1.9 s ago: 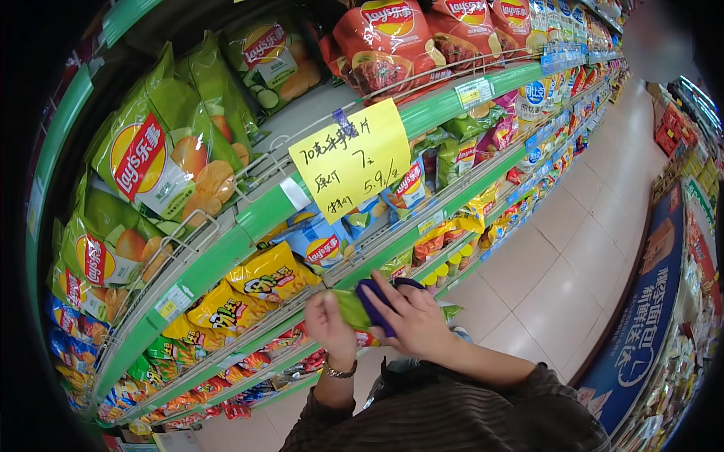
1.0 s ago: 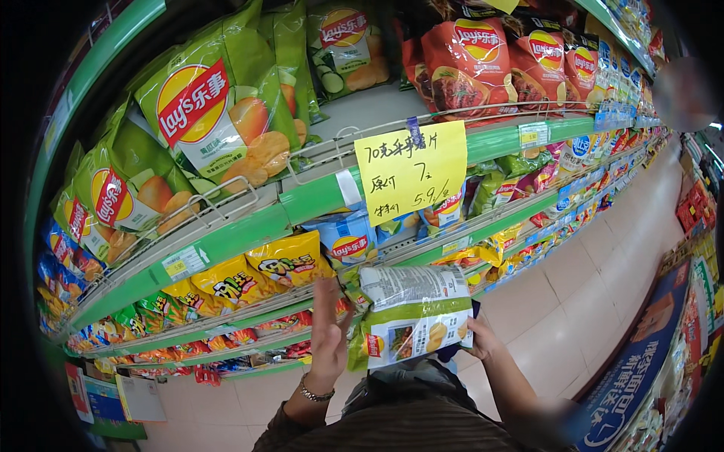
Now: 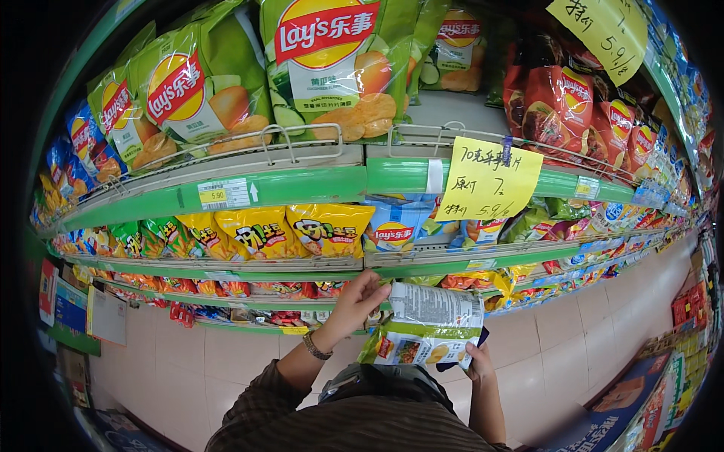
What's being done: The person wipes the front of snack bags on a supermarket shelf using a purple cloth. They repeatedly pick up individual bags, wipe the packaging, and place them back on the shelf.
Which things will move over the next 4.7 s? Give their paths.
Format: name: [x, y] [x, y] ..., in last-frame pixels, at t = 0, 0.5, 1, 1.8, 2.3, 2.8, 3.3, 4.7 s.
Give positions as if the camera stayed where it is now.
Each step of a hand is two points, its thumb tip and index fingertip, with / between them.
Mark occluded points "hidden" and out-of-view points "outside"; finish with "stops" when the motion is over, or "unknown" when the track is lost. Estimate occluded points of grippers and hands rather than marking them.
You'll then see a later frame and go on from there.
purple cloth: [477, 341] [477, 337] [468, 353] [462, 334] [418, 301] [451, 317] [459, 322] [448, 320]
green Lay's cucumber chip bag: [425, 325] [426, 342] [440, 321] [416, 321] [406, 321] [410, 310] [394, 312] [432, 245]
left hand: [387, 287]/[381, 291] [376, 294]/[370, 304] [396, 304]/[385, 305] [382, 293]/[387, 308] [395, 296]/[402, 303] [383, 286]/[398, 282] [326, 275]/[348, 269] [324, 320]/[338, 308]
right hand: [465, 345]/[462, 324] [464, 344]/[460, 327] [472, 338]/[468, 323] [486, 322]/[468, 311] [411, 324]/[414, 302] [433, 337]/[450, 304] [461, 316]/[460, 310] [473, 270]/[461, 273]

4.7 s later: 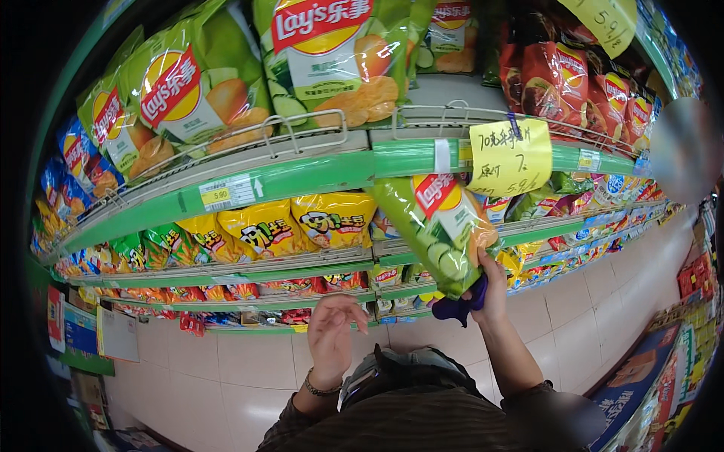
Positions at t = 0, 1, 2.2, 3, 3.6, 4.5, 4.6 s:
purple cloth: [462, 303] [439, 246] hidden hidden [574, 261] [544, 289] [540, 289]
green Lay's cucumber chip bag: [439, 228] [412, 190] stops
green Lay's cucumber chip bag: [448, 37] [448, 37] [444, 48] [457, 30] [554, 187] [446, 282] [444, 283]
left hand: [338, 314]/[351, 301] [387, 222]/[406, 183] [376, 314]/[387, 297] [402, 328]/[422, 317] [410, 316]/[411, 276] [421, 320]/[408, 274] [421, 319]/[408, 274]
right hand: [482, 249]/[470, 254] [438, 224]/[427, 228] [429, 10]/outside [478, 30]/[490, 30] [586, 241]/[602, 234] [552, 292]/[554, 266] [537, 296]/[543, 267]

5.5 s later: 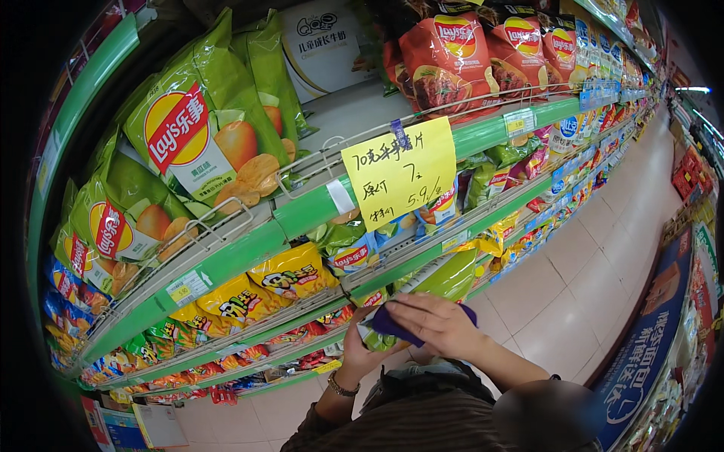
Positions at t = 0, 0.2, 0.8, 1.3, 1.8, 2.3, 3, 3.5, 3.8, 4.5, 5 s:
purple cloth: [398, 322] [462, 272] [430, 292] [428, 287] [476, 321] [492, 337] [487, 311] [387, 310] [443, 280] [452, 287] [416, 318]
green Lay's cucumber chip bag: [430, 289] [408, 307] [401, 302] [398, 300] [404, 297] [431, 312] [429, 308] [440, 293] [416, 318] [411, 313] [441, 304]
left hand: [401, 342]/[375, 308] [386, 340]/[364, 310] [365, 317]/[358, 299] [353, 314]/[359, 302] [344, 310]/[361, 300] [367, 310]/[382, 298] [406, 339]/[350, 298] [400, 334]/[379, 309] [394, 331]/[377, 321] [370, 321]/[369, 314] [371, 316]/[373, 311]
right hand: [415, 332]/[399, 315] [467, 263]/[471, 245] [393, 325]/[382, 296] [386, 369]/[368, 347] [472, 295]/[472, 273] [485, 313]/[480, 293] [485, 291]/[491, 266] [394, 335]/[380, 315] [450, 284]/[447, 272] [458, 284]/[453, 268] [413, 347]/[404, 326]

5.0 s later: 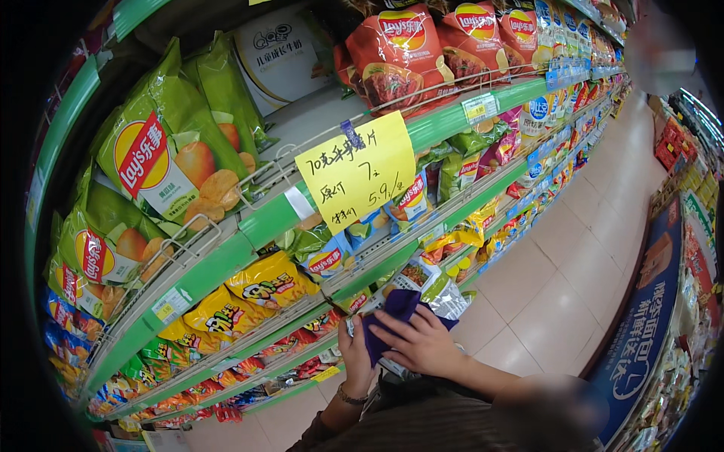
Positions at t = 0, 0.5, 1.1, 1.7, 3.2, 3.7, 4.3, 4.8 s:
purple cloth: [396, 316] [425, 315] [501, 273] [486, 325] [448, 333] [514, 281] [473, 279] [464, 279]
green Lay's cucumber chip bag: [422, 301] [415, 293] [448, 311] [476, 306] [475, 308] [450, 325] [467, 334] [441, 301]
left hand: [352, 319]/[355, 314] [374, 323]/[378, 317] [415, 334]/[407, 329] [460, 331]/[440, 330] [420, 337]/[418, 328] [418, 324]/[440, 312] [436, 344]/[455, 341] [370, 346]/[357, 309]
right hand: [396, 346]/[384, 326] [429, 346]/[413, 336] [502, 285]/[495, 270] [481, 353]/[479, 346] [463, 359]/[452, 335] [530, 268]/[513, 260] [533, 289]/[484, 261] [481, 251]/[471, 240]

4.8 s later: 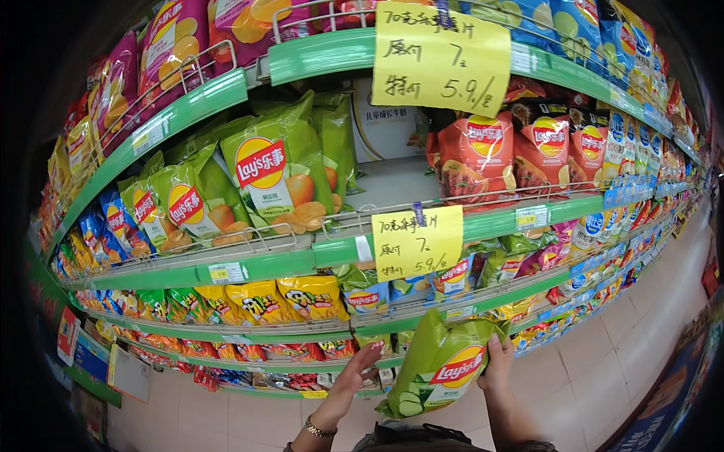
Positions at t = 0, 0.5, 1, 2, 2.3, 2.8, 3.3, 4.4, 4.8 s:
purple cloth: [467, 354] [458, 350] [469, 344] [473, 354] [472, 360] [460, 368] [452, 372] [430, 377] [426, 379]
green Lay's cucumber chip bag: [441, 365] [396, 359] [375, 218] [395, 143] [383, 146] [391, 141] [391, 141] [390, 134] [390, 134]
left hand: [369, 375]/[372, 345] [375, 376]/[376, 354] [338, 215]/[336, 203] [381, 129]/[374, 129] [363, 122]/[352, 123] [381, 141]/[374, 147] [395, 106]/[386, 94] [346, 285]/[349, 300] [347, 285]/[338, 279]
right hand: [490, 336]/[485, 325] [466, 330]/[451, 323] [489, 325]/[474, 327] [489, 336]/[475, 338] [489, 342]/[475, 344] [474, 350]/[461, 353] [463, 355]/[452, 357] [433, 358]/[423, 361] [430, 360]/[420, 364]

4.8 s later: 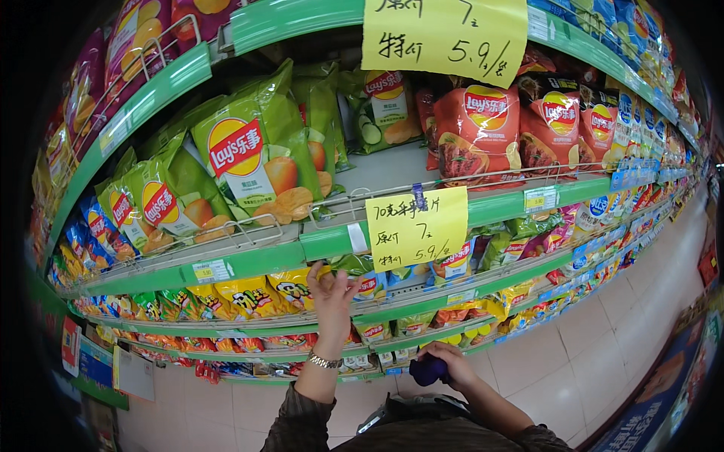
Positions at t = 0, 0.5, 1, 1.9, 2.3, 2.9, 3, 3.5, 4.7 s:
purple cloth: [429, 370] [422, 374] [432, 364] [439, 387] [480, 356] [478, 353] [472, 355] [468, 361] [515, 268]
green Lay's cucumber chip bag: [352, 266] [354, 265] [344, 312] [391, 357] [399, 246] [381, 126] stops
left hand: [341, 274]/[331, 268] [345, 272]/[345, 260] [324, 359]/[323, 353] [379, 381]/[357, 333] [371, 209]/[344, 180] [371, 84]/[348, 69] [366, 89]/[344, 79] [368, 97]/[348, 66] [483, 326]/[491, 311]
right hand: [432, 350]/[422, 354] [425, 353]/[415, 358] [438, 351]/[420, 346] [418, 383]/[408, 351] [497, 333]/[469, 308] [493, 326]/[476, 315] [485, 328]/[468, 319] [471, 338]/[457, 333] [534, 248]/[529, 249]

